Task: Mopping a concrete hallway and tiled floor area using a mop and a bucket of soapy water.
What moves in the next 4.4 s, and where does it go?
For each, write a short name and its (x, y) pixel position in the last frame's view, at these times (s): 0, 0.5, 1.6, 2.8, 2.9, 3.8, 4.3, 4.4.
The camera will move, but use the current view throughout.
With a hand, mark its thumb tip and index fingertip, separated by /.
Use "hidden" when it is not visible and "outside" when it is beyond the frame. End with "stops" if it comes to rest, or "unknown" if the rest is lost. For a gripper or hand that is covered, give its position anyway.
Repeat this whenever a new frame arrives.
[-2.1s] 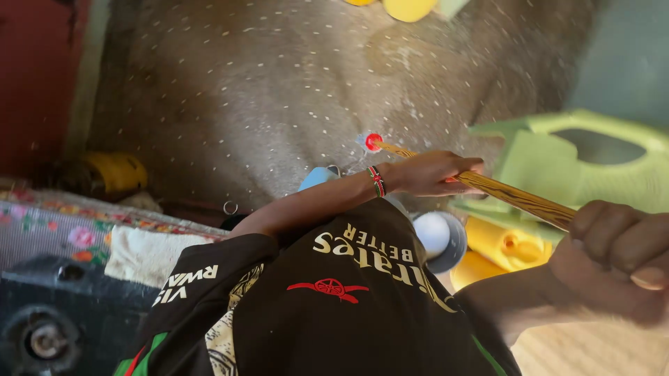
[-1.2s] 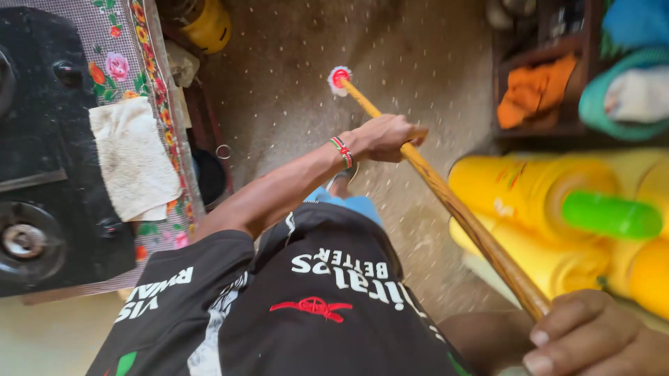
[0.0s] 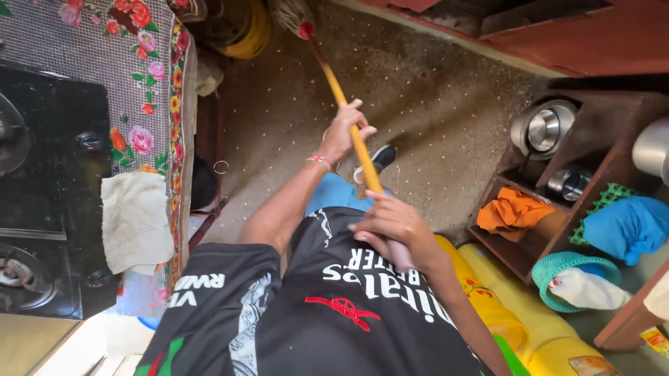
string mop with wooden handle: (342, 103) (359, 90) (632, 165) (603, 174) (605, 179) (477, 195) (502, 228) (511, 242)
left hand: (374, 129)/(364, 127) (377, 129)/(376, 124) (592, 157)/(587, 156) (562, 176)/(560, 168) (559, 180)/(555, 174) (447, 174)/(432, 177) (467, 206)/(478, 193) (481, 218)/(493, 204)
right hand: (359, 238)/(357, 229) (437, 190)/(421, 195) outside (613, 241)/(613, 234) (626, 254)/(627, 246) (620, 268)/(586, 268) (578, 323)/(566, 324) (565, 334)/(562, 334)

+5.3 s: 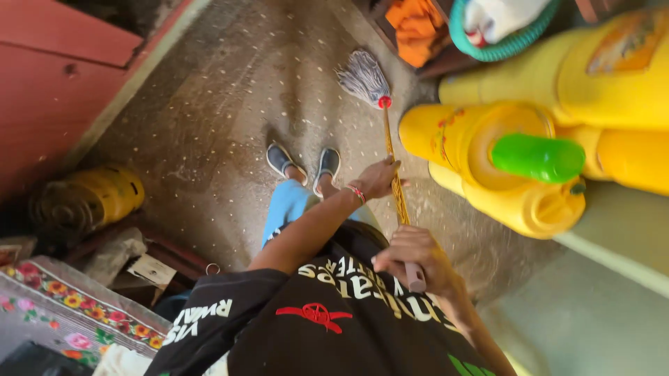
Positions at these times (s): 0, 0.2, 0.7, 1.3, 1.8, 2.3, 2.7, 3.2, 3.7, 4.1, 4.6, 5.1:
string mop with wooden handle: (394, 178) (408, 191) (360, 117) (350, 88) (429, 144) (423, 179) (433, 174) (455, 160) (453, 142) (425, 162) (313, 101) (328, 146)
left hand: (406, 182)/(397, 162) (409, 195)/(404, 187) (350, 128)/(349, 122) (348, 83)/(343, 82) (425, 146)/(419, 145) (400, 188)/(398, 182) (408, 179)/(405, 172) (435, 165)/(431, 160) (440, 141)/(440, 139) (409, 167)/(408, 164) (311, 105)/(314, 103) (333, 142)/(334, 139)
right hand: (375, 267)/(378, 254) (409, 266)/(409, 261) (344, 198)/(345, 197) (372, 139)/(377, 137) (433, 209)/(445, 218) (422, 243)/(444, 262) (419, 231)/(434, 245) (428, 240)/(437, 234) (424, 185)/(437, 184) (407, 227)/(423, 238) (295, 173)/(308, 176) (327, 227)/(345, 232)

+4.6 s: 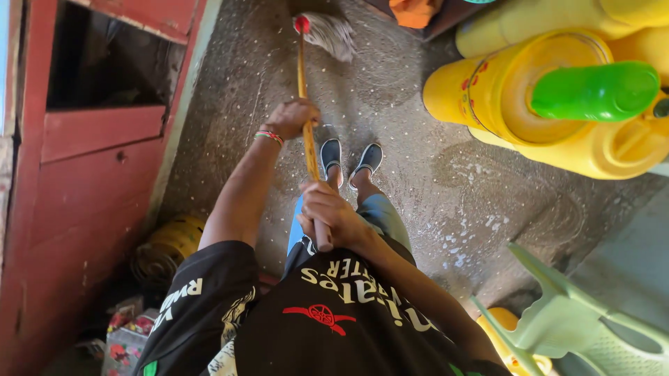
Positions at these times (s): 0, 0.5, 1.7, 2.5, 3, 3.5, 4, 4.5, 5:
string mop with wooden handle: (307, 132) (335, 169) (348, 230) (259, 275) (253, 248) (323, 258) (350, 273) (506, 291) (576, 347)
left hand: (313, 127)/(315, 124) (345, 155)/(345, 152) (354, 207)/(353, 201) (279, 240)/(278, 237) (284, 207)/(279, 195) (349, 232)/(345, 225) (350, 247)/(351, 242) (467, 247)/(476, 245) (532, 315)/(532, 312)
right hand: (301, 219)/(313, 219) (349, 259)/(367, 260) (367, 329)/(373, 337) (284, 308)/(303, 309) (257, 369)/(270, 351) outside (421, 356)/(425, 348) outside outside

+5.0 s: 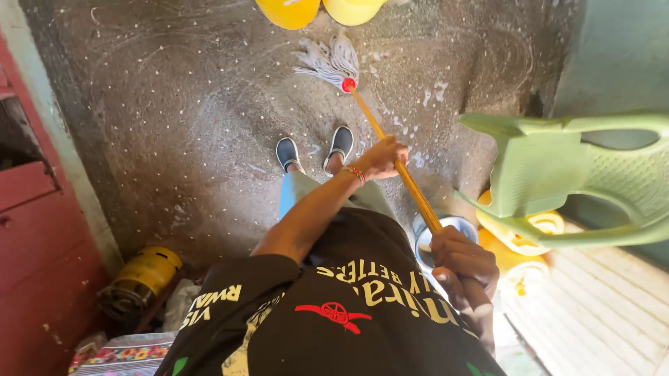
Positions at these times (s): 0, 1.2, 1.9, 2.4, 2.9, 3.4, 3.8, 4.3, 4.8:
string mop with wooden handle: (400, 167) (402, 165) (410, 137) (388, 205) (307, 211) (320, 225) (391, 270) (366, 298) (330, 293)
left hand: (404, 164)/(400, 161) (395, 155)/(394, 152) (408, 145)/(404, 143) (391, 202)/(390, 201) (311, 196)/(312, 193) (326, 192)/(329, 193) (402, 245)/(405, 232) (373, 268)/(363, 263) (325, 249)/(320, 249)
right hand: (430, 275)/(440, 275) (460, 256)/(473, 264) (438, 252)/(475, 254) (375, 316)/(390, 323) (345, 294)/(342, 301) (376, 314)/(369, 322) outside outside outside

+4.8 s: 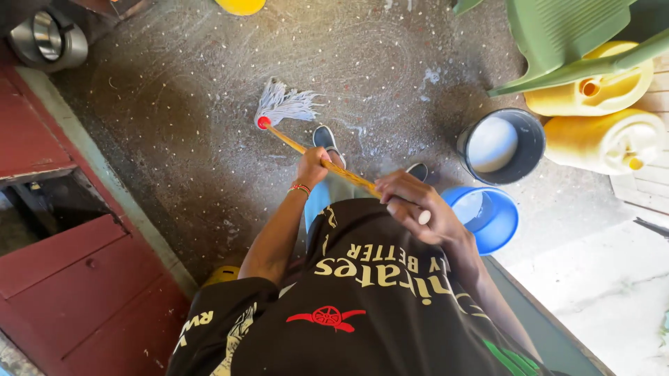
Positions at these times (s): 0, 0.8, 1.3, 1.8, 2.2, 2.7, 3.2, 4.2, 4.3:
string mop with wooden handle: (332, 167) (577, 151) outside outside outside outside (654, 190) outside outside
left hand: (332, 156)/(326, 157) (596, 150)/(576, 149) outside outside outside outside (639, 236)/(652, 201) unknown
right hand: (394, 203)/(390, 198) outside outside outside outside (614, 201)/(629, 197) (640, 181)/(639, 183) outside outside

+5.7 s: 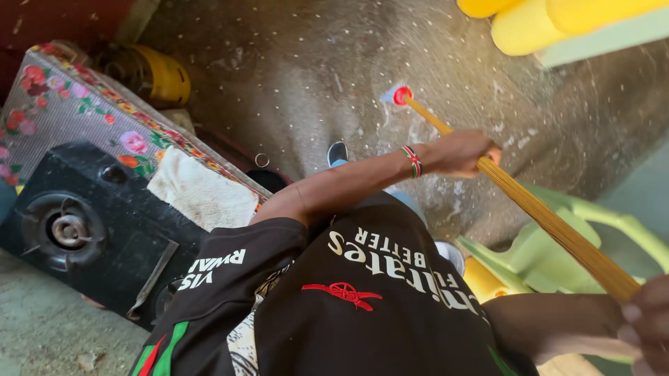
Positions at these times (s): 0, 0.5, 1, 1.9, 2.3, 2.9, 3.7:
string mop with wooden handle: (487, 167) outside outside outside outside outside (234, 14)
left hand: (481, 166)/(493, 164) (360, 0)/outside outside outside outside outside (262, 34)/(262, 41)

